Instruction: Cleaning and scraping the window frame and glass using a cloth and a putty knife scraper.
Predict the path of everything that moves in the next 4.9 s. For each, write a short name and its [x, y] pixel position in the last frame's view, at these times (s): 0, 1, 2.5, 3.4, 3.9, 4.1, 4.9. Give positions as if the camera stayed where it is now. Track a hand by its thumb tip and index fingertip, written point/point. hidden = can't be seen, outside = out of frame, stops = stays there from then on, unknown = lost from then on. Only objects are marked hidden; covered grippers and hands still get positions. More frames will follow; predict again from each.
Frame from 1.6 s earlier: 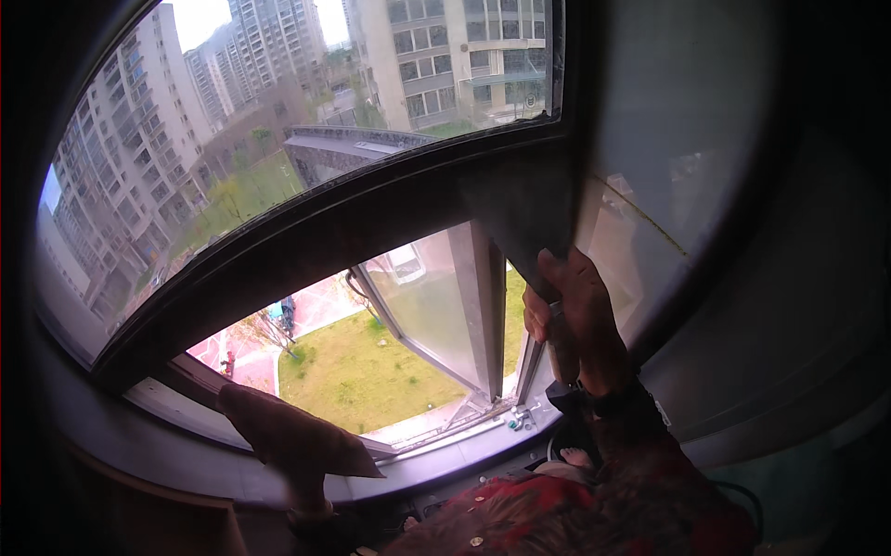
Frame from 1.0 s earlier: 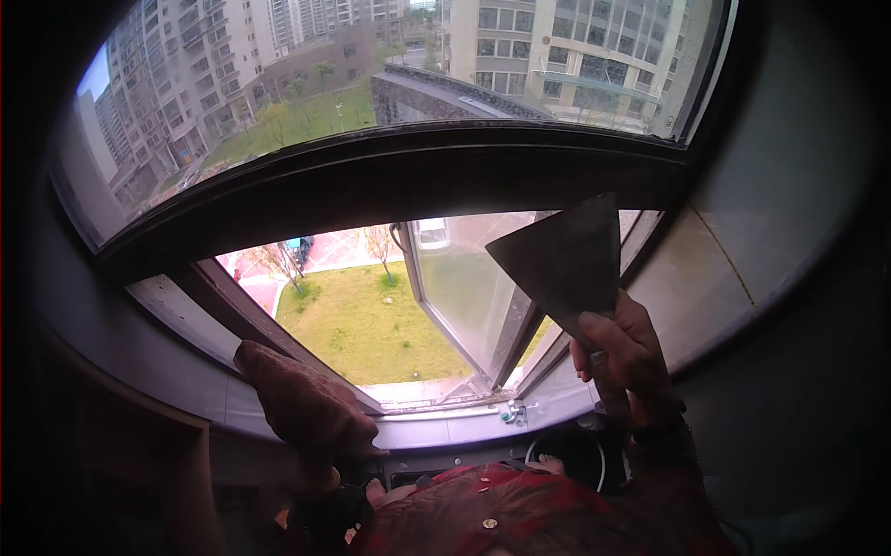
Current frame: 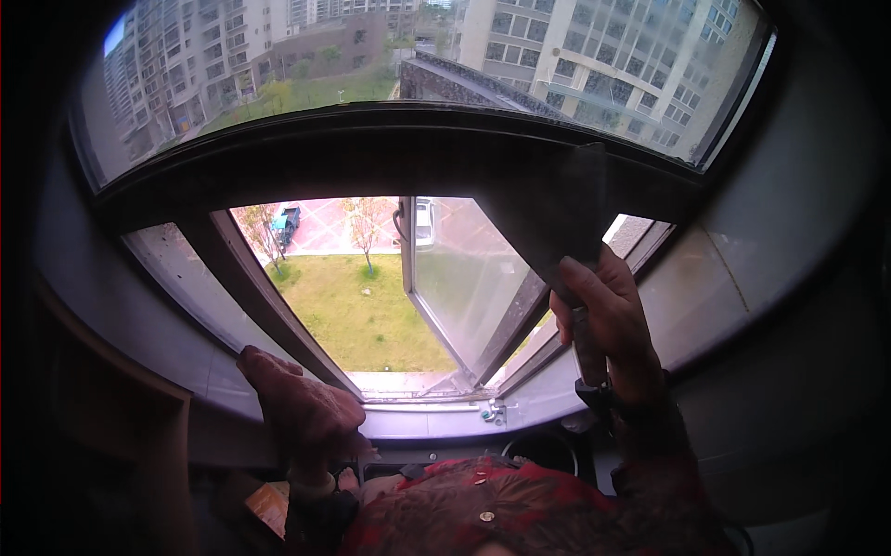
wide metal putty knife: [560, 245] [449, 249] [345, 251] [258, 250] [229, 222] [225, 261] [269, 303]
brown cleaning cloth: [303, 404] [291, 418] [278, 433] [294, 407] [270, 389] [262, 413] [293, 415]
left hand: [296, 385]/[305, 396] [261, 390]/[276, 430] [257, 413]/[259, 429] [323, 390]/[293, 369] [304, 398]/[283, 369] [273, 393]/[267, 387] [316, 411]/[295, 377]
right hand: [567, 262]/[549, 255] [462, 271]/[456, 275] [343, 261]/[347, 266] [246, 295]/[246, 298] [215, 261]/[221, 290] [213, 273]/[218, 303] [249, 318]/[242, 313]

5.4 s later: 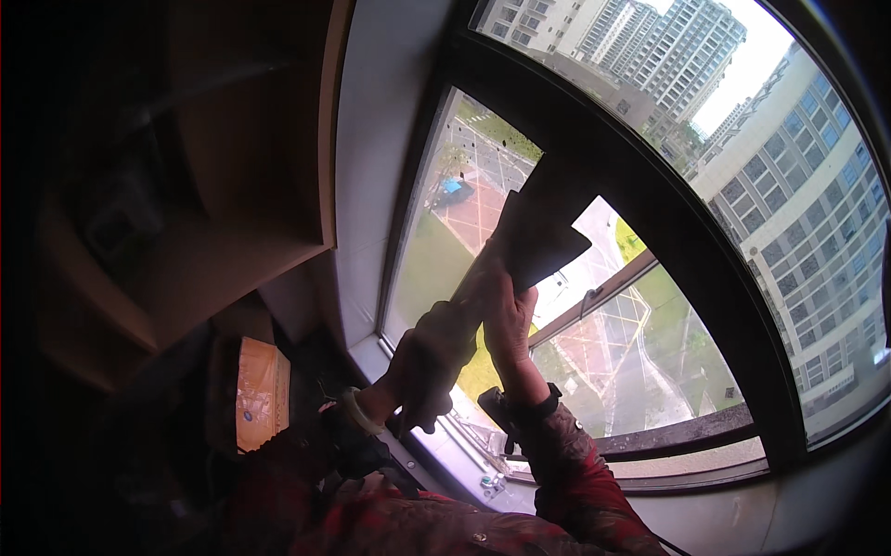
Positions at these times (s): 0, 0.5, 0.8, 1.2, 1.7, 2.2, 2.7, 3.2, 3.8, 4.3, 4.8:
wide metal putty knife: [526, 259] [529, 145] [522, 182] [468, 116] [468, 81] [484, 66] [553, 69] [571, 22] [535, 40] [520, 34] [518, 25]
brown cleaning cloth: [434, 361] [456, 317] [445, 347] [421, 281] [400, 260] [417, 218] [467, 242] [478, 293] [332, 338] [298, 357] [292, 362]
left hand: [461, 367]/[477, 318] [505, 315]/[505, 276] [495, 325]/[473, 290] [447, 244]/[443, 214] [405, 193]/[393, 173] [469, 219]/[470, 172] [534, 240]/[535, 211] [475, 252]/[492, 242] [369, 332]/[347, 329] [287, 312]/[300, 311] [278, 331]/[281, 320]
right hand: [504, 257]/[493, 242] [506, 166]/[499, 193] [501, 201]/[499, 195] [446, 135]/[448, 143] [444, 96]/[441, 96] [470, 93]/[462, 83] [520, 92]/[512, 98] [580, 43]/[587, 71] [545, 57]/[552, 82] [543, 47]/[546, 50] [544, 39]/[548, 37]

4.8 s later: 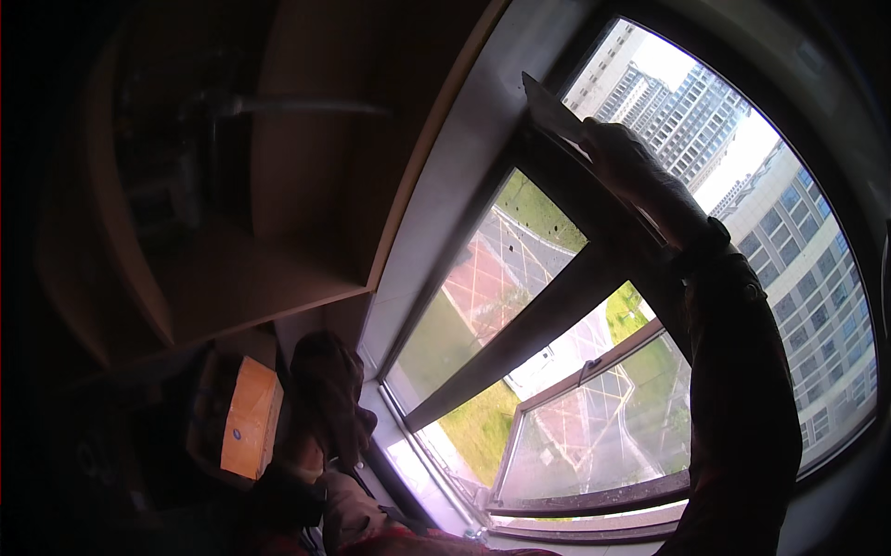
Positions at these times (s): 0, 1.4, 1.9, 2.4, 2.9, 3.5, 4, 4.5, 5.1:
wide metal putty knife: [564, 125] [540, 113] [574, 132] [690, 239] [716, 246] [626, 179] [762, 324] [510, 359] [495, 265]
brown cleaning cloth: [331, 392] [323, 403] [333, 401] [355, 412] [394, 425] [376, 423] [410, 416] [369, 415] [317, 427]
left hand: [319, 361]/[328, 350] [306, 369]/[308, 354] [316, 367]/[313, 372] [345, 369]/[336, 369] [400, 372]/[380, 376] [363, 373]/[354, 376] [399, 383]/[426, 402] [361, 387]/[363, 371] [363, 445]/[331, 413]
right hand: [583, 141]/[585, 139] [569, 115]/[563, 107] [605, 132]/[595, 119] [728, 246]/[725, 231] [757, 273]/[755, 254] [663, 220]/[647, 185] [796, 346]/[798, 335] [515, 385]/[506, 370] [468, 283]/[459, 291]

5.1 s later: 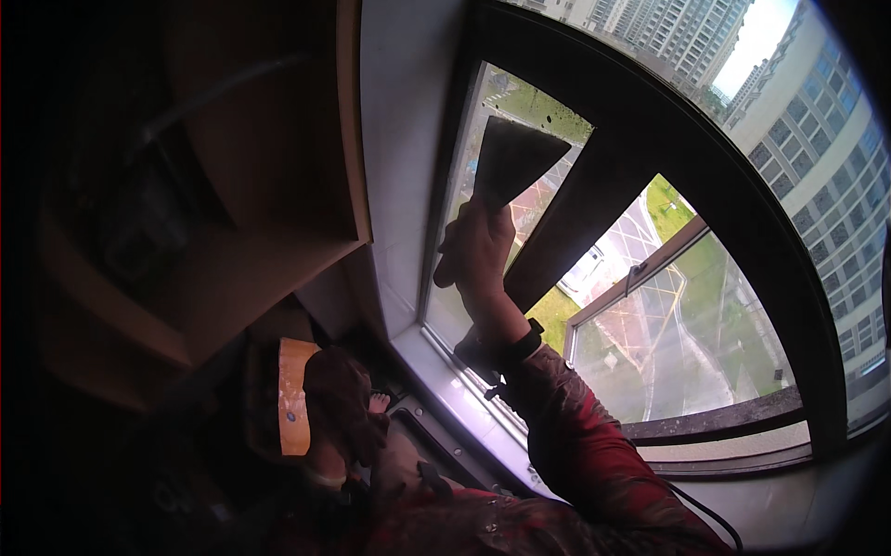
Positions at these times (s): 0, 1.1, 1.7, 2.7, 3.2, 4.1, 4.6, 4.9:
wide metal putty knife: [505, 175] [463, 194] [465, 196] [443, 298] [487, 212] [589, 390] [617, 431] [613, 430]
brown cleaning cloth: [344, 399] [328, 398] [323, 399] [324, 413] [336, 405] [433, 321] [579, 181] [529, 255]
left hand: [393, 409]/[358, 379] [338, 387]/[330, 372] [318, 385]/[317, 364] [324, 399]/[323, 378] [340, 392]/[333, 374] [484, 325]/[474, 313] [643, 193]/[626, 189] [552, 270]/[552, 250]
right hand: [476, 204]/[469, 215] [440, 197]/[425, 204] [437, 195]/[424, 206] [428, 298]/[424, 307] [452, 217]/[438, 224] [566, 389]/[557, 394] [596, 429]/[588, 431] [591, 429]/[584, 431]

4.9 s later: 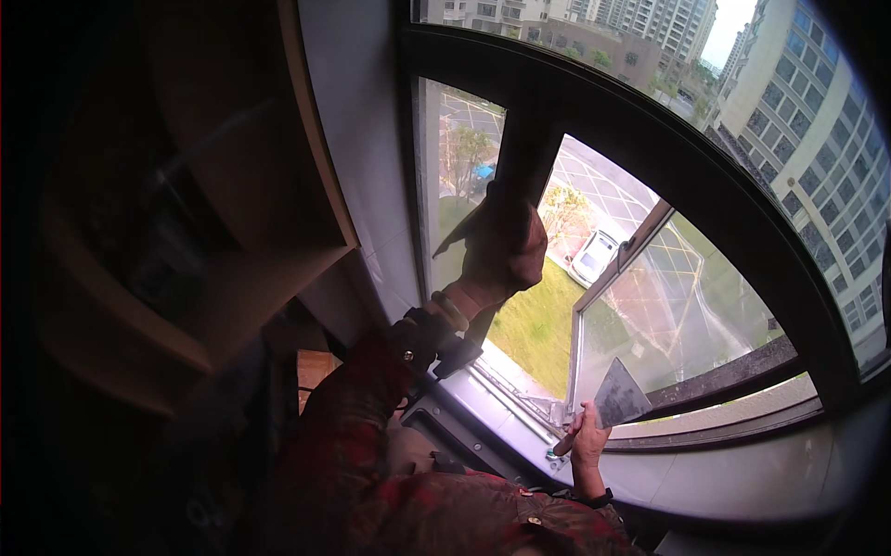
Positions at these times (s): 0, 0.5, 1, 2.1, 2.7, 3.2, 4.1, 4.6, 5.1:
wide metal putty knife: [611, 404] [619, 407] [626, 417] [631, 430] [638, 450] [641, 467] [639, 502] [637, 491] [715, 454]
brown cleaning cloth: [498, 239] [471, 159] [601, 160] [595, 147] [772, 321] [640, 152] [814, 427] [789, 370] [658, 231]
left hand: [522, 250]/[520, 232] [485, 147]/[499, 122] [662, 181]/[666, 136] [648, 129]/[635, 82] [783, 336]/[816, 298] [669, 148]/[683, 117] [821, 414]/[851, 393] [799, 340]/[827, 313] [678, 235]/[692, 168]
right hand: [588, 404]/[582, 407] [596, 406]/[590, 408] [605, 416]/[599, 418] [611, 429]/[604, 432] [619, 447]/[611, 447] [625, 462]/[618, 462] [627, 494]/[621, 493] [629, 482]/[621, 484] [701, 464]/[692, 455]

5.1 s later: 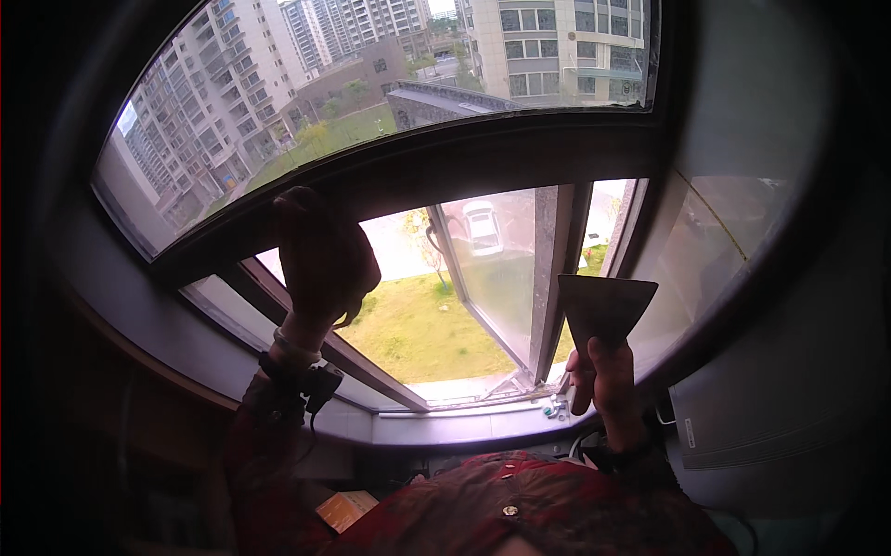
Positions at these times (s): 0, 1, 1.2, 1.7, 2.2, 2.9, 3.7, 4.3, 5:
wide metal putty knife: [601, 320] [618, 337] [612, 337] [635, 360] [589, 347] [564, 331] [547, 327] [229, 301] [180, 273]
brown cleaning cloth: [330, 253] [414, 232] [270, 265] [278, 292] [271, 352] [214, 318] [190, 295] [277, 379] [278, 459]
left hand: [352, 235]/[308, 192] [435, 202]/[408, 174] [283, 230]/[243, 209] [258, 257]/[225, 249] [253, 327]/[245, 328] [198, 316]/[191, 314] [180, 283]/[173, 277] [262, 368]/[244, 359] [263, 464]/[250, 444]
right hand: [593, 341]/[582, 339] [610, 354]/[605, 357] [606, 353]/[600, 354] [627, 372]/[622, 378] [587, 364]/[584, 364] [562, 350]/[554, 362] [547, 345]/[541, 363] [252, 331]/[249, 326] [186, 297]/[188, 287]

